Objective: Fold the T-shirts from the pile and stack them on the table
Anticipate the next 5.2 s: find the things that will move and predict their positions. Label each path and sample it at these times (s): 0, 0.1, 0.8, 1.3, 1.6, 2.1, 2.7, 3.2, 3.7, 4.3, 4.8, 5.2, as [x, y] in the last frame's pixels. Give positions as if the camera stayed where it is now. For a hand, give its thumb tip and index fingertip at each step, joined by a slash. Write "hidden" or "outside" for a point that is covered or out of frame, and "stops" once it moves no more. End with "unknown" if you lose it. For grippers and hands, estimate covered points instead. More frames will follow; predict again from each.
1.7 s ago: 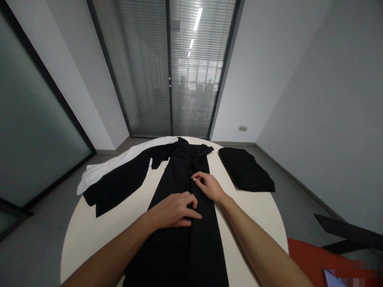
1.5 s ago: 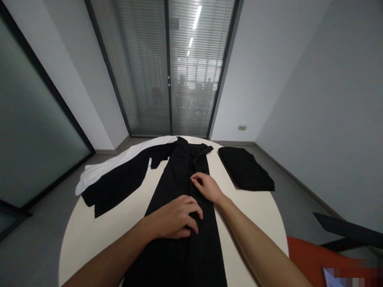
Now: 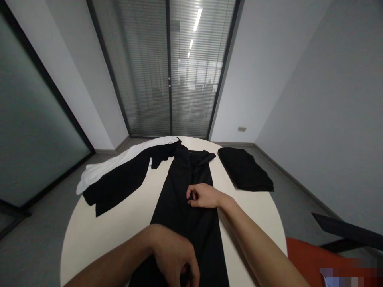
left hand: outside outside [192, 234]/[206, 214] [193, 225]/[204, 203] [192, 221]/[202, 197] [194, 211]/[199, 193] [195, 205]/[188, 185] [197, 205]/[187, 184] [185, 193]/[176, 177] [185, 196]/[178, 180] [186, 197]/[176, 181] [186, 196]/[180, 180]
right hand: [191, 205]/[189, 200] [191, 210]/[189, 205] [219, 169]/[220, 160] [214, 152]/[214, 153] [208, 157]/[207, 149] [195, 163]/[198, 156] [181, 159]/[187, 151] [180, 158]/[180, 153] [178, 156]/[181, 158] [178, 162]/[177, 151] [172, 164]/[175, 158] [194, 160]/[198, 155]

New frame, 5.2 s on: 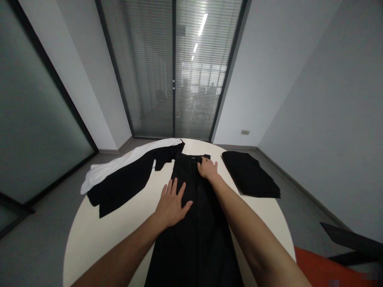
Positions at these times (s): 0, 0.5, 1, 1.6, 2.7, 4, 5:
black trousers: [193, 217] [194, 215] [195, 214] [196, 214] [199, 201] [200, 187] [200, 189]
left hand: [191, 200]/[184, 183] [190, 211]/[206, 201] [191, 215]/[205, 203] [194, 214]/[196, 193] [194, 209]/[195, 190] [196, 221]/[193, 193] [193, 246]/[196, 202]
right hand: [198, 163]/[202, 157] [202, 162]/[206, 156] [207, 160]/[207, 152] [192, 176]/[199, 169] [196, 170]/[204, 163] [207, 220]/[200, 220] [207, 231]/[203, 223]

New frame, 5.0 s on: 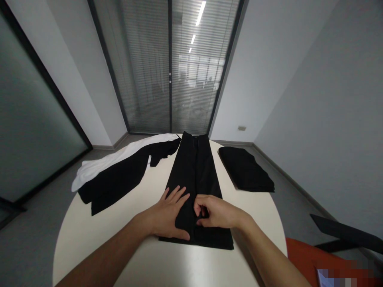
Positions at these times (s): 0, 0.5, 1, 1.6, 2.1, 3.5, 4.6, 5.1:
black trousers: [195, 185] [195, 185] [195, 184] [195, 181] [195, 176] [197, 189] [196, 201] [196, 219]
left hand: [188, 241]/[191, 198] [181, 238]/[180, 234] [183, 221]/[185, 219] [182, 204]/[185, 202] [177, 205]/[178, 201] [180, 191]/[185, 176] [177, 192]/[181, 179] [178, 209]/[189, 195]
right hand: [202, 226]/[198, 218] [198, 250]/[195, 228] [198, 229]/[199, 225] [206, 234]/[199, 204] [208, 202]/[207, 202] [211, 186]/[208, 187] [207, 189]/[204, 189] [205, 205]/[204, 206]

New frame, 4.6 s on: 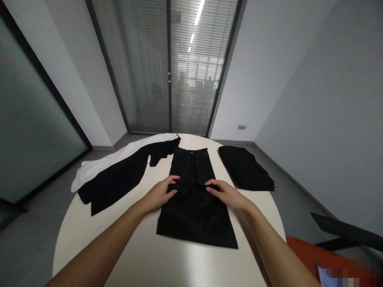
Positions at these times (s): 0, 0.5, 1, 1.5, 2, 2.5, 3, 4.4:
black trousers: [195, 199] [195, 217] [195, 218] [194, 224] [193, 227] [193, 230] [193, 235] [191, 234]
left hand: [176, 190]/[180, 178] [177, 207]/[188, 194] [176, 192]/[180, 178] [178, 190]/[182, 173] [175, 196]/[180, 182] [175, 189]/[179, 181] [175, 197]/[180, 186] [177, 191]/[178, 178]
right hand: [206, 188]/[204, 188] [204, 204]/[204, 205] [204, 192]/[203, 192] [207, 192]/[206, 192] [203, 195]/[203, 194] [206, 190]/[203, 189] [204, 194]/[202, 194] [199, 190]/[200, 179]

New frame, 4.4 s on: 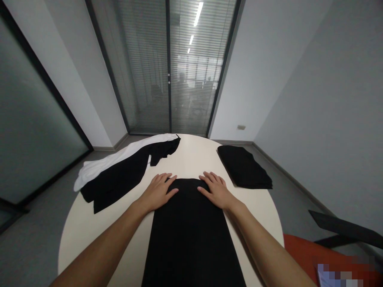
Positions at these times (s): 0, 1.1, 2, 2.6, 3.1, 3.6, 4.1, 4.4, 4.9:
black trousers: [191, 231] [191, 228] [192, 222] [191, 219] [191, 200] [192, 196] [192, 202] [193, 200] [192, 193]
left hand: [177, 190]/[178, 178] [170, 187]/[168, 181] [170, 182]/[168, 175] [167, 172]/[169, 171] [166, 166]/[170, 164] [166, 176]/[171, 175] [170, 199]/[166, 203] [173, 219]/[172, 199] [174, 205]/[175, 196]
right hand: [199, 188]/[200, 178] [208, 190]/[212, 190] [210, 184]/[210, 182] [211, 180]/[214, 181] [220, 173]/[215, 171] [222, 181]/[217, 182] [219, 198]/[219, 203] [210, 197]/[208, 195] [208, 202]/[207, 197]

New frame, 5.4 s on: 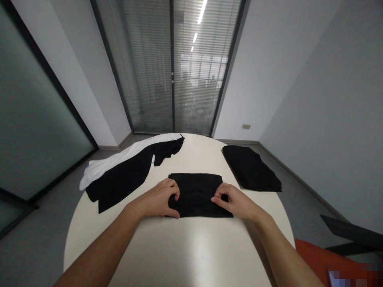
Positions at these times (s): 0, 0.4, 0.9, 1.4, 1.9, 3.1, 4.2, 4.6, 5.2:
black trousers: [196, 195] [196, 193] [196, 192] [196, 192] [199, 197] [206, 198] [240, 155] [249, 165] [248, 167]
left hand: [178, 218]/[176, 203] [179, 211]/[175, 203] [191, 208]/[195, 186] [188, 194]/[190, 190] [189, 227]/[198, 199] [196, 212]/[202, 191] [183, 194]/[186, 180] unknown
right hand: [212, 201]/[217, 204] [210, 209]/[212, 199] [196, 212]/[194, 183] [215, 197]/[205, 183] [221, 176]/[219, 175] [213, 184]/[217, 185] [243, 141]/[248, 133] [257, 157]/[259, 150] [239, 157]/[244, 155]

